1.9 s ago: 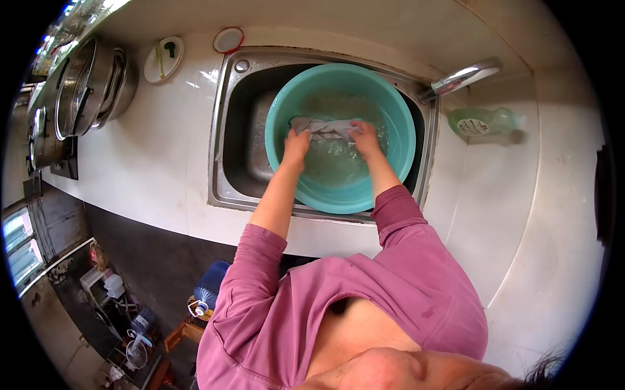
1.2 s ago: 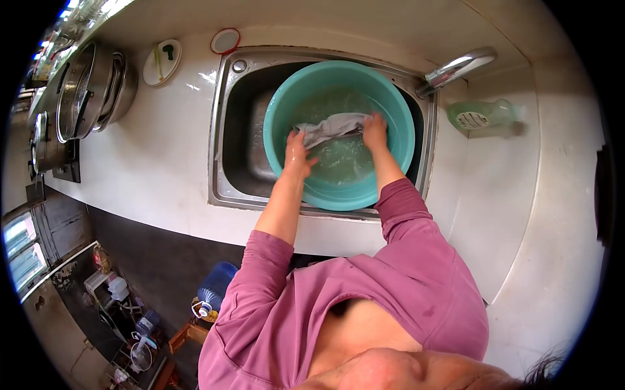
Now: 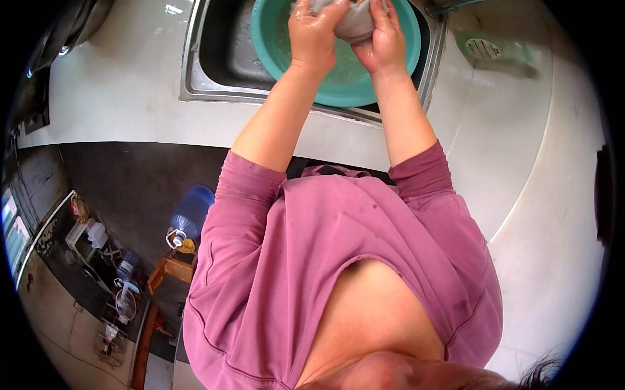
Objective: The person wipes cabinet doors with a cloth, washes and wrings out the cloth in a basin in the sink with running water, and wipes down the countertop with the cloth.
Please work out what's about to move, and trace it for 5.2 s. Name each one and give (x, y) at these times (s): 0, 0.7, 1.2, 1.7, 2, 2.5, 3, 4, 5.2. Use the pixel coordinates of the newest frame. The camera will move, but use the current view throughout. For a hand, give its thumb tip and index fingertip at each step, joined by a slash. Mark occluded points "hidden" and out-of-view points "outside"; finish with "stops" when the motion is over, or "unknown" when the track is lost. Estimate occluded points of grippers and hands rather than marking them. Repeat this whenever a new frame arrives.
grey cloth: (353, 19) (345, 13) (348, 39) (350, 60) (262, 55) (244, 71) (178, 38) (148, 45) (161, 155)
teal plastic basin: (336, 34) (336, 34) (336, 34) (336, 34) (336, 34) (329, 37) (276, 8) outside (352, 34)
left hand: (340, 3)/(338, 0) outside (389, 83)/(376, 74) (363, 94)/(352, 86) (258, 10)/(258, 15) (233, 12)/(245, 16) outside (131, 26)/(108, 30) (133, 163)/(148, 154)
right hand: outside outside (346, 1)/(320, 2) (338, 25)/(328, 25) (406, 89)/(425, 78) (412, 68)/(409, 59) (315, 88)/(317, 78) (356, 124)/(353, 116) outside

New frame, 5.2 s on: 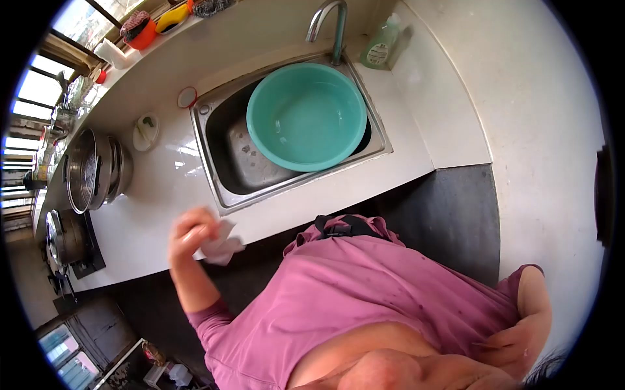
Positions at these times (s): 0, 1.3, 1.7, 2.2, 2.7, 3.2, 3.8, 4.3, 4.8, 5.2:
grey cloth: (221, 244) (294, 107) stops
teal plastic basin: (307, 117) (307, 117) (307, 117) (307, 117) (307, 117) (307, 117) (301, 114) (294, 108) (287, 110) (267, 97)
left hand: (207, 228)/(214, 226) (288, 120)/(291, 118) (295, 116)/(299, 114) (282, 106)/(289, 105) (281, 104)/(286, 103) (279, 108)/(285, 105) (275, 147)/(261, 147) (258, 132)/(261, 138) (265, 152)/(267, 149) (220, 144)/(221, 143)
right hand: (500, 377)/(486, 380) (351, 48)/(347, 36) (350, 47)/(341, 40) (307, 89)/(303, 94) (289, 89)/(286, 100) (290, 93)/(284, 104) (293, 173)/(289, 156) (307, 152)/(299, 142) (298, 169)/(286, 151) (368, 137)/(366, 126)

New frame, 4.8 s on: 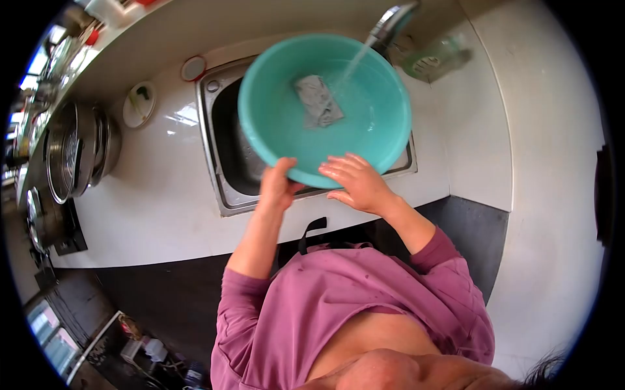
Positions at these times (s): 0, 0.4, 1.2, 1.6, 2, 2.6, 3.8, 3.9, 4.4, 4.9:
teal plastic basin: (324, 110) (307, 94) (297, 105) (277, 110) (267, 148) (297, 103) (232, 173) (226, 176) (251, 145) (304, 115)
left hand: (294, 159)/(294, 153) (253, 159)/(249, 150) (166, 99)/(184, 105) (170, 75)/(178, 81) (161, 120)/(172, 119) (164, 123)/(177, 120) (205, 242)/(208, 234) (199, 252)/(201, 241) (222, 209)/(226, 201) (278, 159)/(277, 154)
right hand: (334, 191)/(325, 169) (410, 164)/(410, 152) (366, 139)/(362, 132) (355, 138)/(351, 132) (345, 140)/(341, 134) (341, 138)/(337, 134) (303, 105)/(298, 103) (299, 104)/(295, 102) (324, 99)/(310, 106) (387, 98)/(377, 97)

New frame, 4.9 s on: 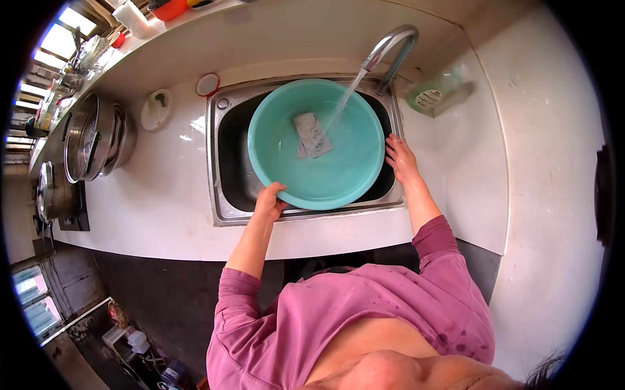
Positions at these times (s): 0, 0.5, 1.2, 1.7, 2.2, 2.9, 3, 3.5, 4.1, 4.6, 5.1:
grey cloth: (311, 136) (311, 136) (311, 136) (315, 130) (324, 161) (309, 169) (317, 164) (295, 156) (320, 140) (311, 139) (335, 140)
left hand: (283, 185)/(283, 180) (279, 182)/(258, 169) (261, 212)/(259, 199) (305, 168)/(304, 157) (299, 155)/(299, 156) (307, 152)/(314, 156) (307, 150)/(313, 153) (292, 153)/(297, 155) (299, 146)/(293, 148) (308, 134)/(314, 133) (325, 119)/(328, 118)
right hand: (397, 138)/(388, 135) (346, 157)/(343, 148) (360, 164)/(356, 155) (318, 151)/(318, 137) (332, 147)/(330, 140) (301, 170)/(307, 163) (313, 151)/(316, 146) (307, 170)/(309, 158) (341, 141)/(349, 124) (310, 137)/(316, 130) (401, 91)/(404, 90)

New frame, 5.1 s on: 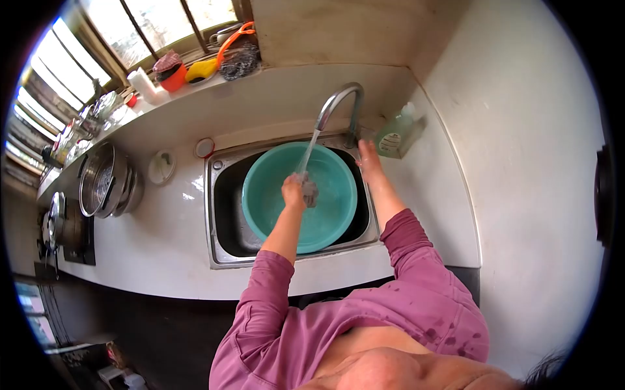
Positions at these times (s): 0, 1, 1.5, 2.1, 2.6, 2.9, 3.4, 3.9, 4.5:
grey cloth: (308, 190) (296, 168) (292, 187) (304, 195) (303, 190) (305, 187) (296, 189) (285, 191) (297, 203)
left hand: (300, 174)/(303, 173) (297, 170)/(298, 163) (280, 177)/(279, 170) (291, 174)/(297, 177) (288, 166)/(296, 171) (290, 171)/(302, 172) (312, 163)/(316, 171) (259, 168)/(273, 180) (317, 162)/(312, 178)
right hand: (361, 140)/(367, 139) (365, 116)/(357, 118) (313, 187)/(302, 164) (321, 187)/(318, 180) (320, 184)/(314, 179) (311, 184)/(313, 169) (313, 166)/(304, 168) (294, 184)/(298, 163) (287, 183)/(289, 174)

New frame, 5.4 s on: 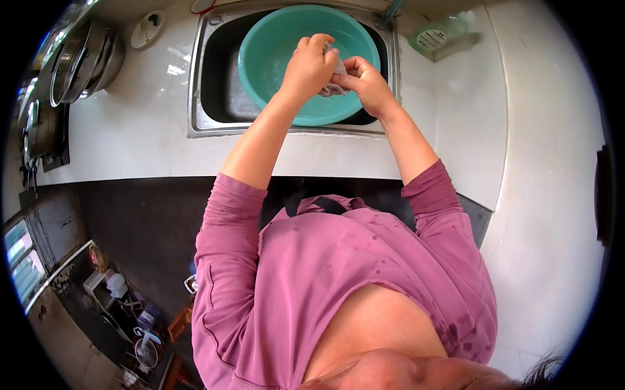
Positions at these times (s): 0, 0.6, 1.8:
grey cloth: (334, 78) (414, 154) (179, 172)
left hand: (331, 49)/(328, 40) (142, 189)/(141, 184) (166, 320)/(166, 320)
right hand: (333, 77)/(338, 66) (410, 166)/(418, 159) (213, 135)/(197, 116)

